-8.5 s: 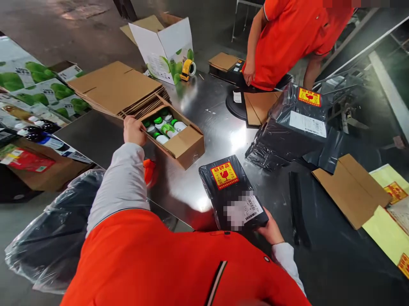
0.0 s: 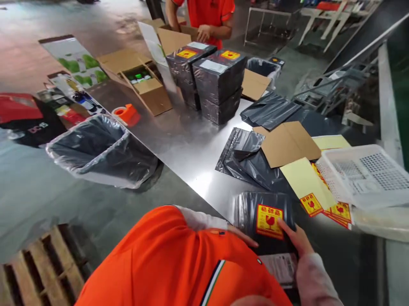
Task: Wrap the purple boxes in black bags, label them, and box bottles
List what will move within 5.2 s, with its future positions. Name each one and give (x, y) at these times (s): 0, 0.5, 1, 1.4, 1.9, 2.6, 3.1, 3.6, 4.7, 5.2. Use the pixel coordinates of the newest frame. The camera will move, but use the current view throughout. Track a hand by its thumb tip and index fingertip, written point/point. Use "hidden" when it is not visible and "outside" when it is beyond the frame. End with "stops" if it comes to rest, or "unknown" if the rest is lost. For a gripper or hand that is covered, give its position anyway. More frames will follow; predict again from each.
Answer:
small black-wrapped parcel with labels: (268, 234) (192, 174) (197, 124) (200, 119) (199, 115) stops
small open cardboard box of bottles: (147, 89) (147, 89) (147, 89) (147, 86) (153, 90) (150, 105) (147, 111) (150, 115) (150, 113) (155, 117)
orange tape dispenser: (125, 115) (125, 115) (125, 115) (125, 115) (124, 115) (111, 102) (92, 77) stops
left hand: (249, 243)/(245, 247) (189, 180)/(195, 187) (193, 131)/(201, 140) (135, 88)/(135, 79) (127, 115)/(127, 109) (115, 104)/(118, 102) unknown
right hand: (267, 217)/(265, 216) (189, 157)/(200, 155) (193, 119)/(202, 113) (199, 110)/(209, 107) (132, 89)/(140, 87) (135, 108)/(137, 111) (126, 103)/(130, 106) (132, 110)/(151, 111) (131, 107)/(148, 104) (139, 79)/(151, 88)

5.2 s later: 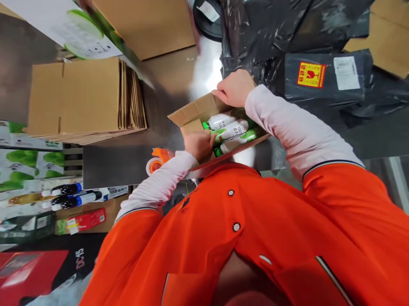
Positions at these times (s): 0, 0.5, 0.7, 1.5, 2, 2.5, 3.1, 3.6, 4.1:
right hand: (209, 94)/(219, 95) (214, 102)/(221, 103) (214, 103)/(220, 102) (221, 76)/(233, 85) (253, 120)/(256, 114) (275, 111)/(271, 109) (273, 110)/(272, 107) (274, 110)/(272, 106) (269, 113)/(269, 110)

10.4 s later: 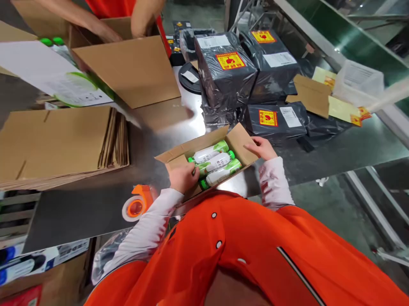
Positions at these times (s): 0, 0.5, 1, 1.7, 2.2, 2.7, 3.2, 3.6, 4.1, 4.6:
left hand: (196, 167)/(191, 173) (199, 169)/(195, 171) (197, 167)/(193, 171) (196, 167)/(191, 172) (196, 167)/(190, 172) (196, 167)/(190, 172) (196, 168)/(190, 174) (196, 168)/(190, 173) (195, 167)/(190, 173) (189, 177)/(189, 173)

